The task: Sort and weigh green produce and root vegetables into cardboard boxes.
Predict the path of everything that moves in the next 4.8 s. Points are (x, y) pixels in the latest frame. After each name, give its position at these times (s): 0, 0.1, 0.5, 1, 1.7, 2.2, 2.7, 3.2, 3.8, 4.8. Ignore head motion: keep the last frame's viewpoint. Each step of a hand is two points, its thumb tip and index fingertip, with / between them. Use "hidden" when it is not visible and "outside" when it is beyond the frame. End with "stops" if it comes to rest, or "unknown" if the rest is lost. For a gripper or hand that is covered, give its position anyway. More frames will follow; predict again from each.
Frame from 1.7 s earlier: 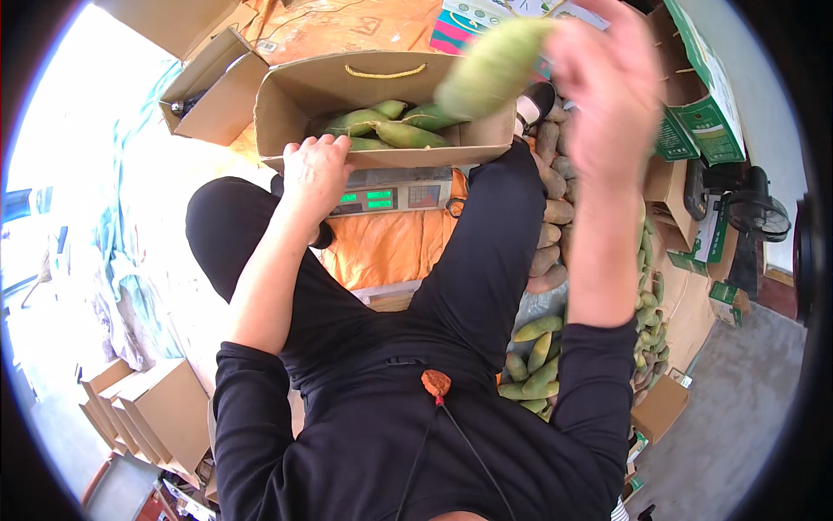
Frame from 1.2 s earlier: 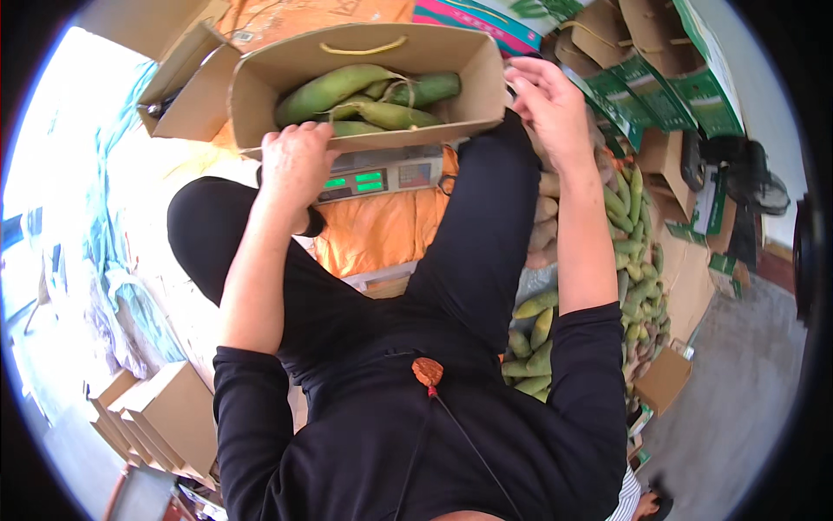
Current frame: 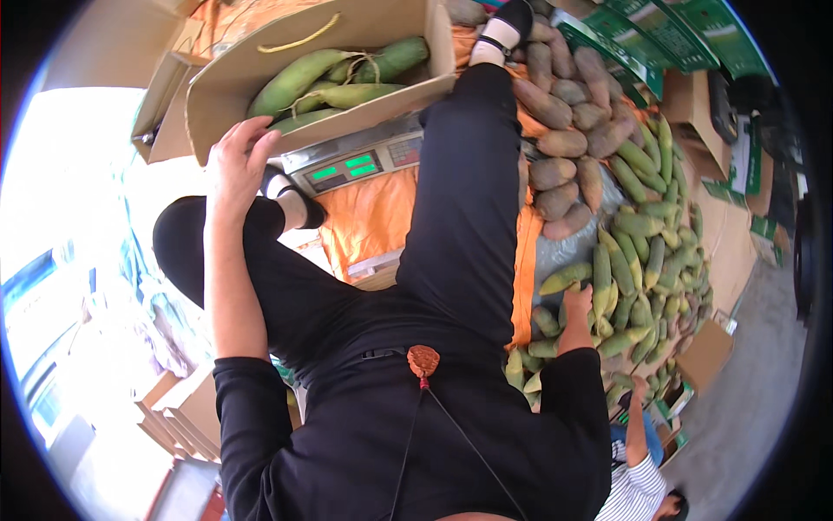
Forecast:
cardboard box with yellow rope handles: (323, 78) (323, 78) (323, 78) (323, 78) (323, 78) (310, 81) (300, 81) (234, 89) (128, 295) (141, 404)
left hand: (271, 134)/(264, 122) (267, 133)/(259, 123) (266, 130)/(261, 125) (266, 129)/(260, 126) (174, 137)/(167, 135) (220, 127)/(214, 144) (221, 133)/(217, 147) (190, 145)/(191, 158) (164, 325)/(166, 324) (187, 367)/(179, 365)
right hand: (570, 285)/(588, 280) (562, 289)/(583, 279) (553, 291)/(566, 283) (536, 274)/(544, 269) (558, 85)/(558, 79) (433, 45)/(462, 51) (443, 47)/(465, 50) outside/(410, 4) (192, 189)/(206, 177) (241, 84)/(260, 94)

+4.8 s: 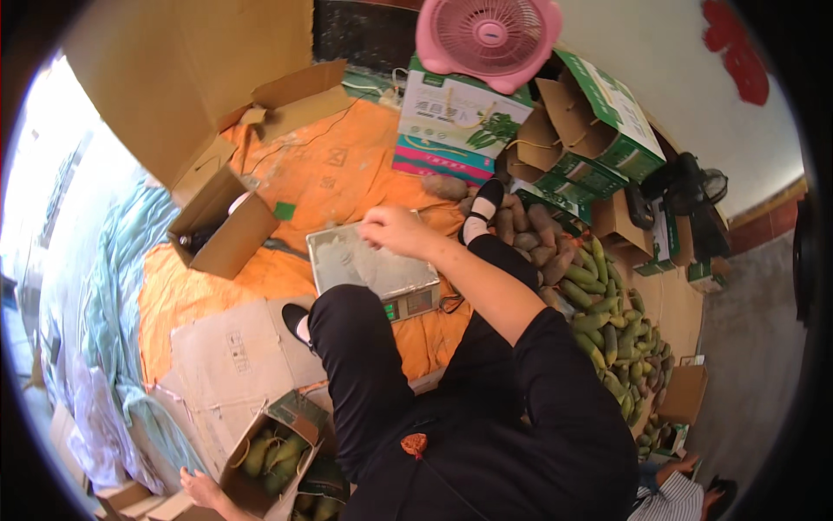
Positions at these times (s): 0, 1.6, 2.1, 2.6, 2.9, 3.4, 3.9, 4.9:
green and white box with yellow rope handles: (599, 115) (608, 117) (623, 167) (566, 184) (451, 219) (403, 239) (402, 238) (368, 248)
left hand: (196, 476)/(184, 472) (347, 259)/(345, 255) (344, 260)/(341, 257) (336, 263)/(334, 254) (306, 262)/(300, 245) (217, 282)/(222, 274) (321, 289)/(321, 276) (281, 265)/(280, 246)
right hand: (358, 232)/(365, 243) (605, 151)/(611, 152) (640, 226)/(642, 227) (652, 270)/(642, 256) (589, 230)/(563, 223) (515, 204)/(504, 228) (478, 209)/(477, 235) (507, 205)/(498, 211)

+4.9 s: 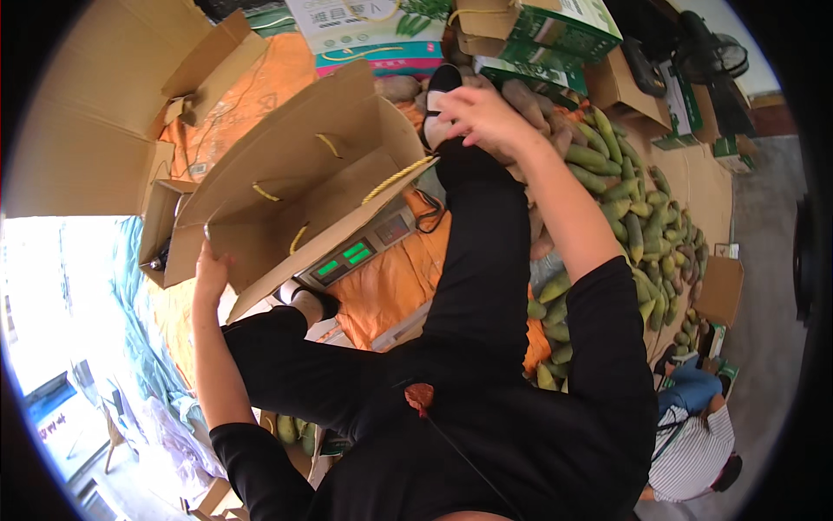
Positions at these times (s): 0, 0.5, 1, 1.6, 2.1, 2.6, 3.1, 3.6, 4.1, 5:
green and white box with yellow rope handles: (310, 195) (299, 211) (301, 211) (305, 204) (314, 185) (318, 185) (314, 197) (304, 207) (307, 210) (317, 190)
short green radish: hidden (531, 305) (531, 263) (529, 207) (375, 122) (357, 217) stops
green radish: hidden hidden hidden hidden hidden hidden hidden (566, 280) (569, 281) (576, 219)
left hand: (225, 256)/(219, 236) (221, 262)/(217, 240) (222, 261)/(215, 241) (222, 260)/(212, 247) (237, 242)/(230, 237) (241, 241)/(235, 235) (227, 254)/(221, 246) (226, 258)/(217, 242) (225, 261)/(219, 246) (231, 249)/(224, 242)
right hand: (442, 100)/(439, 108) (549, 219)/(550, 224) (514, 306)/(515, 298) (527, 214)/(536, 196) (384, 139)/(362, 101) (448, 109)/(443, 100) (545, 260)/(555, 245) (540, 304)/(546, 287) (550, 297)/(547, 288) (569, 222)/(583, 206)

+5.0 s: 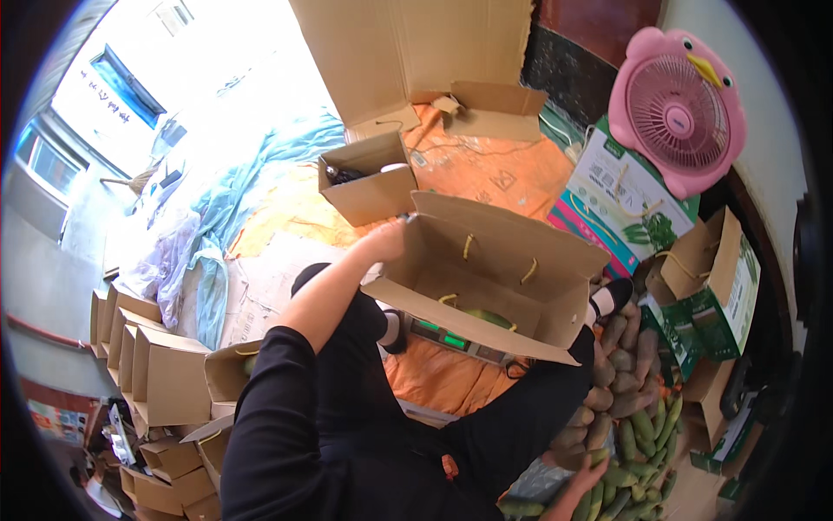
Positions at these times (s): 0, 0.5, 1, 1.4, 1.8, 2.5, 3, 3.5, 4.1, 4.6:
green and white box with yellow rope handles: (488, 276) (494, 272) (493, 270) (460, 265) (453, 252) (457, 267) (465, 277) (493, 277) (486, 269) (483, 272)
green radish: (595, 458) (622, 308) (545, 300) stops
long green radish: hidden hidden hidden hidden hidden (517, 511) (515, 490) (577, 457) (558, 258) (491, 291)
left hand: (398, 239)/(398, 229) (404, 242)/(405, 232) (400, 243)/(401, 234) (382, 240)/(385, 217) (381, 239)/(392, 223) (381, 242)/(393, 224) (388, 246)/(386, 227) (404, 242)/(403, 234) (400, 245)/(399, 227) (395, 249)/(397, 227)
right hand: (590, 456)/(609, 453) (641, 331)/(663, 296) (554, 300)/(553, 279) (596, 388)/(598, 383) (527, 476)/(528, 476) (510, 502)/(506, 508) (527, 486)/(517, 487) (556, 458)/(559, 450) (579, 322)/(586, 279) (564, 300)/(568, 277)

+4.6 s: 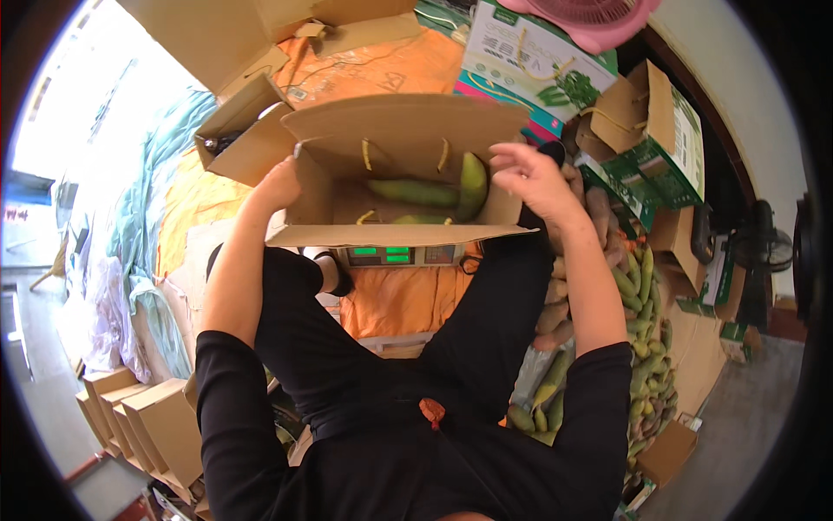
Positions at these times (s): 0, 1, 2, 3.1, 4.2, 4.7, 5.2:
green and white box with yellow rope handles: (401, 176) (391, 170) (373, 137) (407, 191) stops
green radish: hidden hidden hidden (399, 405) (412, 403) (471, 409) (525, 376)
left hand: (299, 188)/(293, 165) (270, 176)/(274, 157) (252, 155)/(255, 145) (228, 96)/(228, 74) (222, 110)/(221, 85) (237, 120)/(237, 95) (210, 125)/(205, 98)
right hand: (499, 177)/(495, 152) (496, 413)/(499, 411) (446, 439)/(449, 424) (415, 448)/(398, 444) (393, 412)/(400, 415) (446, 413)/(453, 413) (461, 485)/(452, 495)

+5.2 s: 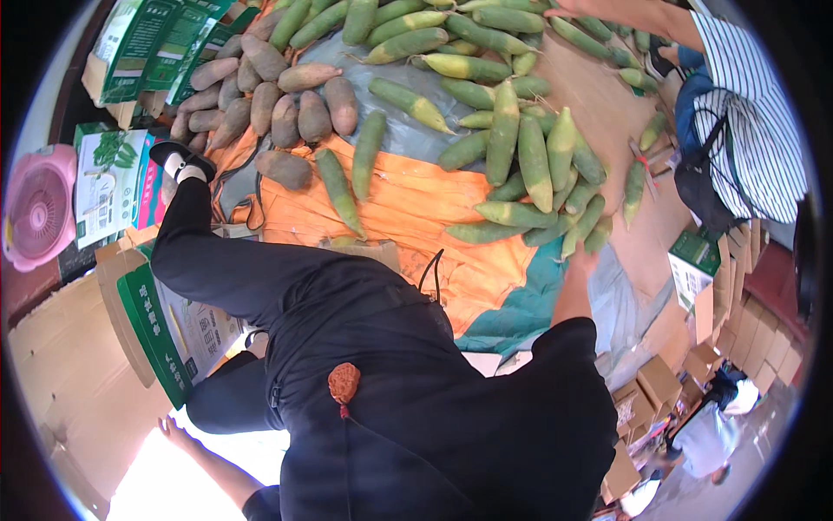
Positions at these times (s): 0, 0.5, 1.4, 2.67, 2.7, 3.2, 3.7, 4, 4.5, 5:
pale green radish: (582, 225) (586, 230) (605, 178) (592, 194) (592, 194) hidden hidden hidden hidden hidden
thick green radish: (361, 18) (361, 18) (361, 18) (361, 18) (361, 18) (361, 18) (361, 18) (361, 18) (361, 18) (328, 42)
left hand: (165, 417)/(157, 417) (172, 425)/(162, 424) (167, 408)/(157, 406) (157, 413)/(149, 412) (157, 413)/(149, 412) (157, 410)/(148, 408) (169, 400)/(160, 398) (174, 388)/(169, 389) (187, 397)/(185, 398) (183, 399)/(183, 400)
right hand: (578, 240)/(592, 252) (585, 242)/(581, 253) (593, 196)/(592, 191) (556, 218)/(539, 221) (556, 218)/(539, 220) (512, 186)/(504, 181) (454, 132)/(462, 134) (380, 63)/(384, 56) (312, 14)/(300, 6) (357, 32)/(347, 21)

